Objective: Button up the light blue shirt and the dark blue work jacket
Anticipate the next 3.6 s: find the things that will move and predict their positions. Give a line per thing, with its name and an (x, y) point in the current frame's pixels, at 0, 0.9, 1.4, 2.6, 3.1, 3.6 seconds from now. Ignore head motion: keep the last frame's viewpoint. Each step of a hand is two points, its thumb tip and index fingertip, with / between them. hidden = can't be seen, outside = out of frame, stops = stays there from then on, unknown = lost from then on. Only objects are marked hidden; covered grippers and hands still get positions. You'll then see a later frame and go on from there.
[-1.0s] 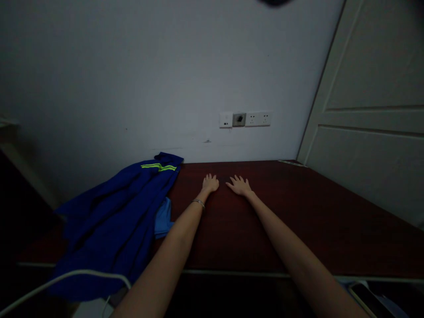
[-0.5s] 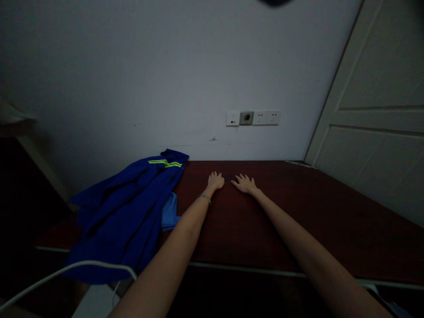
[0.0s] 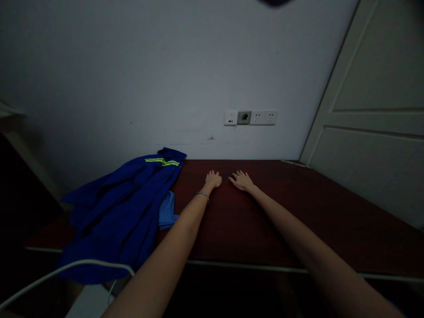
dark blue work jacket: (121, 215) (121, 215) (121, 215) (127, 182) (116, 183) (131, 180)
left hand: (221, 176)/(218, 173) (218, 174)/(216, 171) (189, 157)/(185, 152) (174, 162)/(170, 160) (166, 152)/(168, 151) (147, 104)/(149, 102)
right hand: (229, 178)/(233, 174) (223, 176)/(226, 172) (222, 179)/(225, 173) (223, 180)/(225, 175) (223, 180)/(225, 175) (216, 169)/(220, 164)

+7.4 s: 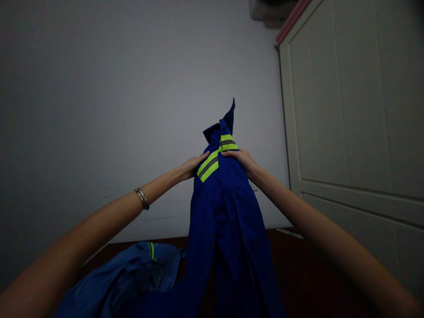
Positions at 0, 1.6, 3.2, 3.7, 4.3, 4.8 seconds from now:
dark blue work jacket: (225, 225) (211, 234) (210, 203) (203, 204) (197, 205) (209, 207)
left hand: (210, 153)/(214, 160) (201, 155)/(201, 146) (179, 122)/(166, 127) unknown
right hand: (222, 155)/(223, 151) (214, 154)/(213, 153) unknown

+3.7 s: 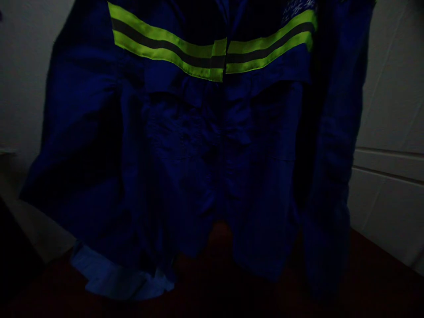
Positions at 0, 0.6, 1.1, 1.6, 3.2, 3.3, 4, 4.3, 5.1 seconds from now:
dark blue work jacket: (208, 147) (206, 155) (241, 148) (225, 156) hidden hidden hidden hidden hidden
light blue shirt: (119, 276) (119, 276) (119, 276) (119, 276) (119, 276) (119, 276) outside outside hidden

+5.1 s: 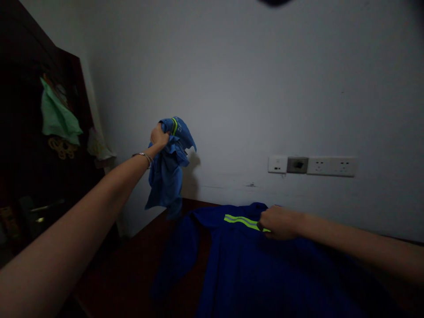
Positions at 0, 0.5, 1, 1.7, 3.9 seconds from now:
light blue shirt: (170, 166) (196, 142) (240, 171) (247, 170) (289, 193)
left hand: (170, 133)/(164, 126) (197, 80)/(190, 71) (237, 93)/(232, 90) (251, 114)/(248, 118) (266, 100)/(267, 100)
right hand: (268, 232)/(266, 232) (264, 184)/(260, 170) (279, 147)/(281, 137) (325, 97)/(308, 93) (298, 98)/(294, 91)

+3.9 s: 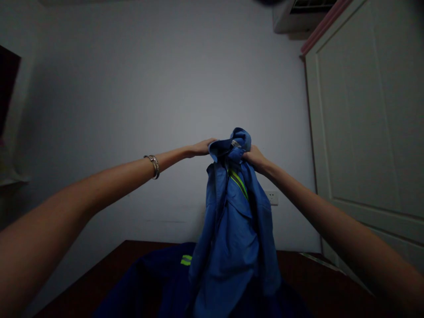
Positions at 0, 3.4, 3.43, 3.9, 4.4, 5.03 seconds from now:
light blue shirt: (233, 225) hidden hidden hidden (222, 206) (222, 191)

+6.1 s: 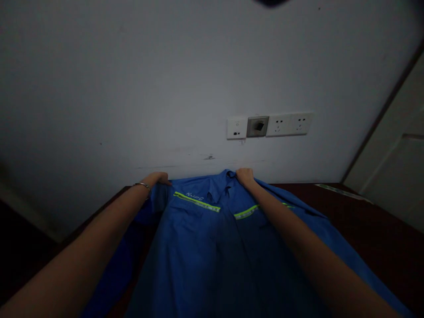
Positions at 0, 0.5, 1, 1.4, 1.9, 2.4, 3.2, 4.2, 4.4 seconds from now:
light blue shirt: (225, 247) (222, 266) outside outside outside outside (227, 305) (234, 315) (236, 310)
left hand: (171, 186)/(167, 184) (186, 181)/(185, 178) (201, 189)/(203, 186) (205, 208)/(209, 206) (202, 210)/(205, 207) (215, 214)/(214, 210) (219, 211)/(217, 210) (226, 205)/(227, 204) (225, 206)/(225, 204)
right hand: (238, 174)/(239, 175) (241, 173)/(243, 170) (241, 195)/(243, 193) (234, 219)/(236, 215) (233, 219)/(236, 214) (235, 220)/(236, 216) (235, 215)/(235, 216) (238, 195)/(233, 196) (239, 200)/(234, 202)

